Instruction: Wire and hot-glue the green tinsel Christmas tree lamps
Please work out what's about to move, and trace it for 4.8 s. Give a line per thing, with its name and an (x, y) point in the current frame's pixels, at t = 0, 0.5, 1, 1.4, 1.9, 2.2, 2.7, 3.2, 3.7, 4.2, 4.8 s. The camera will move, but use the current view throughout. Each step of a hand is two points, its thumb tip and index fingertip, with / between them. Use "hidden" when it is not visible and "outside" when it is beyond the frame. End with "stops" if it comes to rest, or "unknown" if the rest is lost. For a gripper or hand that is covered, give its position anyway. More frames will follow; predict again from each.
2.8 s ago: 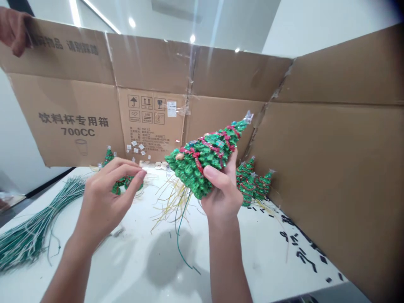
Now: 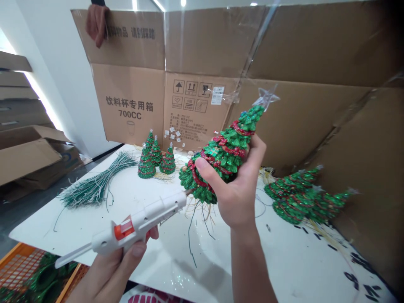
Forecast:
green Christmas tree lamp with red garland and star: (222, 155) (222, 155) (223, 153) (246, 153) (257, 154) (254, 154) (268, 151) (271, 149) (283, 151) (291, 152) (291, 153)
white hot glue gun with red trigger: hidden hidden hidden (138, 197) (143, 201) (147, 197) stops
right hand: (196, 159)/(236, 130) (196, 158)/(235, 130) (199, 157)/(236, 132) (234, 145)/(258, 136) (248, 144)/(271, 135) (237, 146)/(271, 133) (242, 145)/(283, 131) (239, 142)/(294, 128) (249, 144)/(303, 132) (257, 144)/(311, 138) (262, 144)/(313, 138)

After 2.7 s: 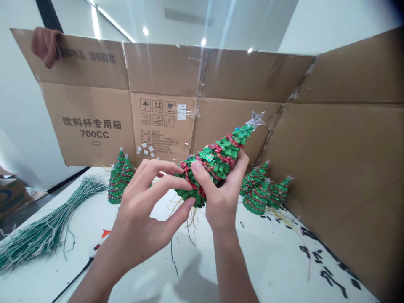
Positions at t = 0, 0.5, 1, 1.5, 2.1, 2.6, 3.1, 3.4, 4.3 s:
green Christmas tree lamp with red garland and star: (215, 162) (216, 161) (222, 162) (228, 163) (228, 163) (230, 163) (227, 163) (228, 162) (222, 162)
left hand: (186, 194)/(191, 190) (186, 188)/(190, 186) (189, 193)/(197, 191) (193, 196)/(195, 190) (192, 196)/(198, 191) (192, 196)/(198, 189) (191, 194)/(198, 188) stops
right hand: (193, 161)/(224, 145) (193, 158)/(229, 142) (199, 159)/(234, 146) (204, 159)/(240, 149) (208, 158)/(242, 149) (208, 158)/(244, 149) (208, 156)/(240, 150) (206, 155)/(242, 147) (205, 155)/(232, 149)

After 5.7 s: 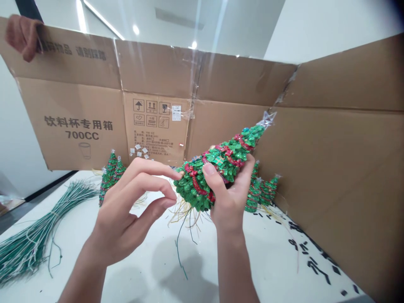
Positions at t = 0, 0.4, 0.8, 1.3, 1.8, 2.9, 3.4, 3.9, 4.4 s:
left hand: (165, 195)/(170, 201) (165, 197)/(165, 202) (145, 201)/(142, 208) (142, 169)/(142, 141) (200, 188)/(189, 165) (197, 191)/(186, 165) (183, 188)/(195, 178) (181, 207)/(172, 222) (147, 173)/(149, 188)
right hand: (203, 163)/(229, 149) (207, 162)/(233, 149) (212, 160)/(236, 150) (211, 160)/(234, 149) (207, 160)/(240, 153) (208, 161)/(238, 154) (212, 159)/(238, 151) (213, 157)/(236, 151) (211, 157)/(234, 151)

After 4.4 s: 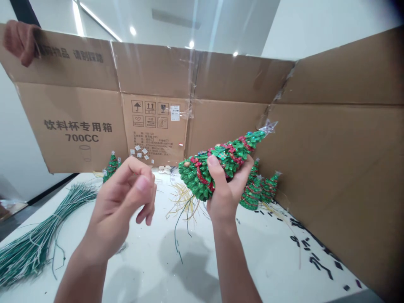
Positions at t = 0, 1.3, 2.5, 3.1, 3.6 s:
green Christmas tree lamp with red garland and star: (218, 164) (224, 161) (230, 164) (227, 162) (210, 174)
left hand: (146, 173)/(149, 189) (148, 163)/(149, 177) (184, 203)/(199, 197) (183, 196)/(193, 195) (172, 171)/(170, 180)
right hand: (210, 155)/(232, 150) (215, 156)/(237, 145) (210, 158)/(243, 153) (205, 160)/(241, 151) (213, 154)/(209, 157)

